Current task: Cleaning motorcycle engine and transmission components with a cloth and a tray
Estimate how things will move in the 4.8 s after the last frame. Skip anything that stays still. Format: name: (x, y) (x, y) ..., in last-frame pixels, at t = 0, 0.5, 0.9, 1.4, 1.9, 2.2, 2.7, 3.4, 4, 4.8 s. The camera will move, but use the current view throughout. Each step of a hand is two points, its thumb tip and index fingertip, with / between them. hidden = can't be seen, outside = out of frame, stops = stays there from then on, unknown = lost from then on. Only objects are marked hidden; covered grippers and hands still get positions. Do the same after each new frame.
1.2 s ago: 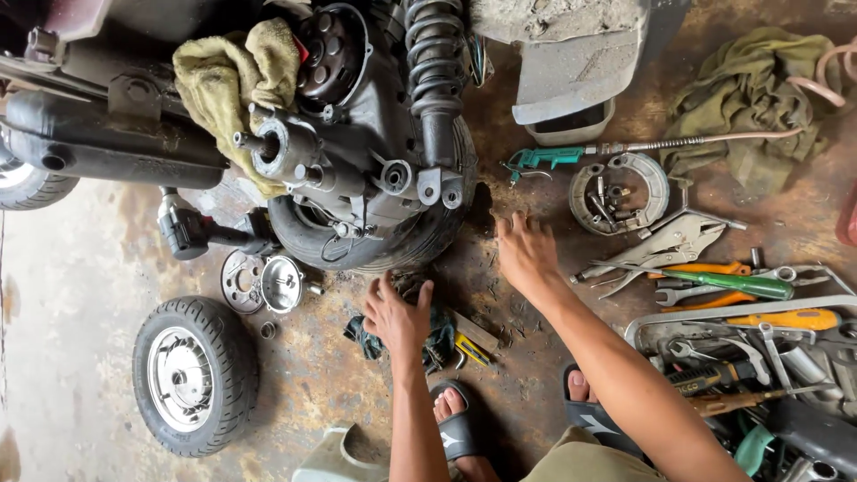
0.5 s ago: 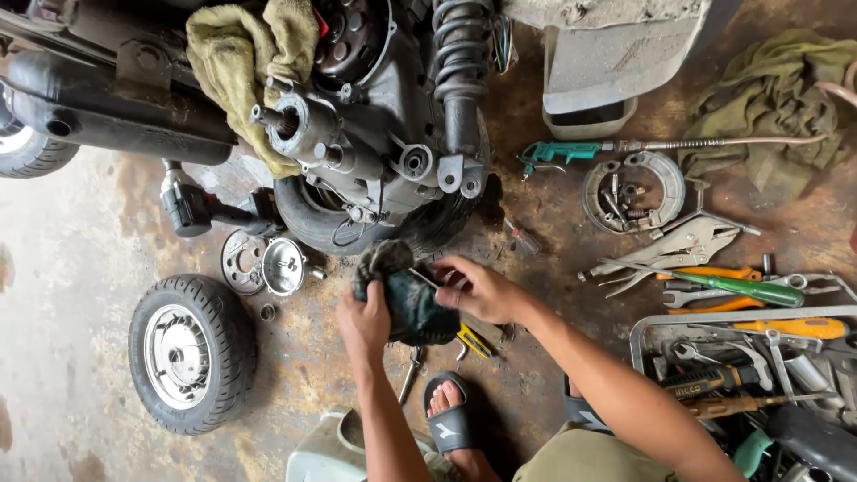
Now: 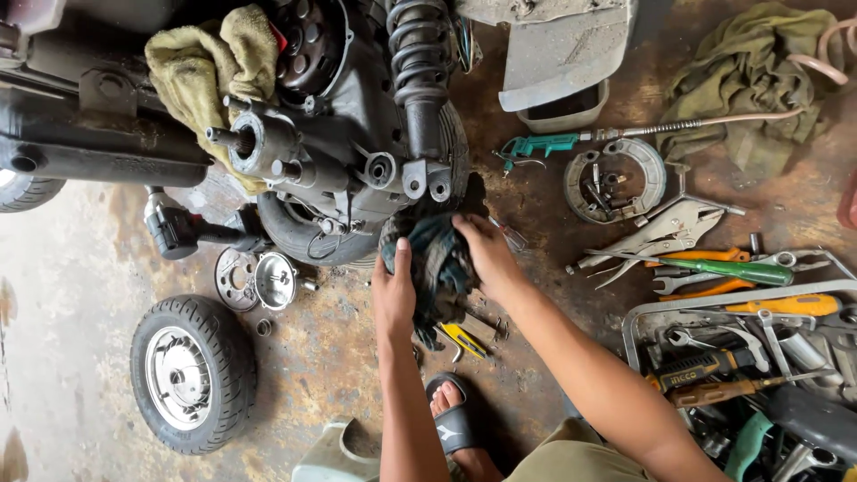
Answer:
dirty dark teal rag: (428, 265) (427, 247) (424, 255) (409, 272) (428, 269) (431, 249) (412, 238) (373, 284) (445, 282) (458, 275)
left hand: (410, 236)/(410, 246) (398, 228)/(411, 237) (387, 232)/(403, 233) (373, 246)/(396, 251) (402, 258)/(398, 259) (398, 237)/(393, 241) (373, 234)/(375, 241) (333, 289)/(378, 266) (440, 243)/(443, 288) (434, 240)/(441, 270)
right hand: (451, 217)/(449, 219) (446, 217)/(451, 204) (431, 221)/(417, 203) (410, 251)/(394, 230) (448, 253)/(441, 232) (450, 235)/(460, 217) (423, 210)/(427, 198) (376, 320)/(382, 283) (434, 252)/(451, 249) (432, 250)/(443, 239)

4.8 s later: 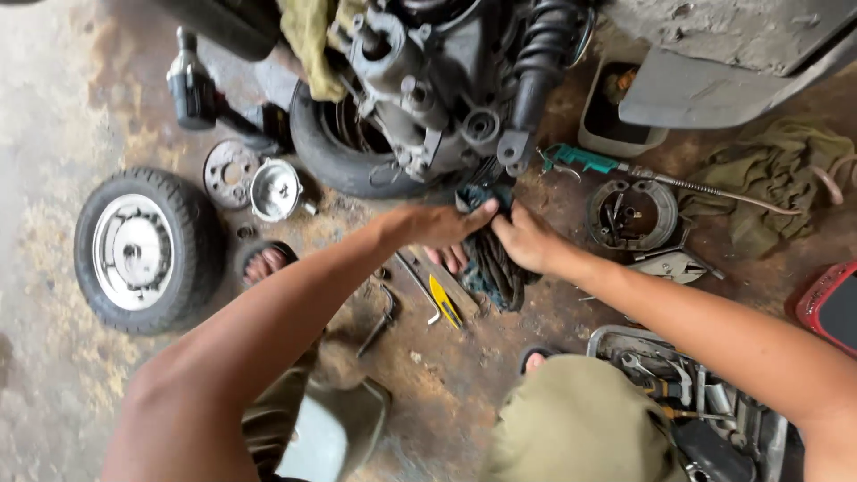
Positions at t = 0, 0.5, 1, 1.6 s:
dirty dark teal rag: (491, 248) (468, 263) (460, 315) (457, 335)
left hand: (495, 206)/(469, 239) (478, 216)/(465, 256) (452, 324)/(429, 325) (458, 329)/(465, 337)
right hand: (481, 216)/(484, 211) (466, 211)/(475, 230) (474, 284)/(487, 294) (440, 296)/(450, 301)

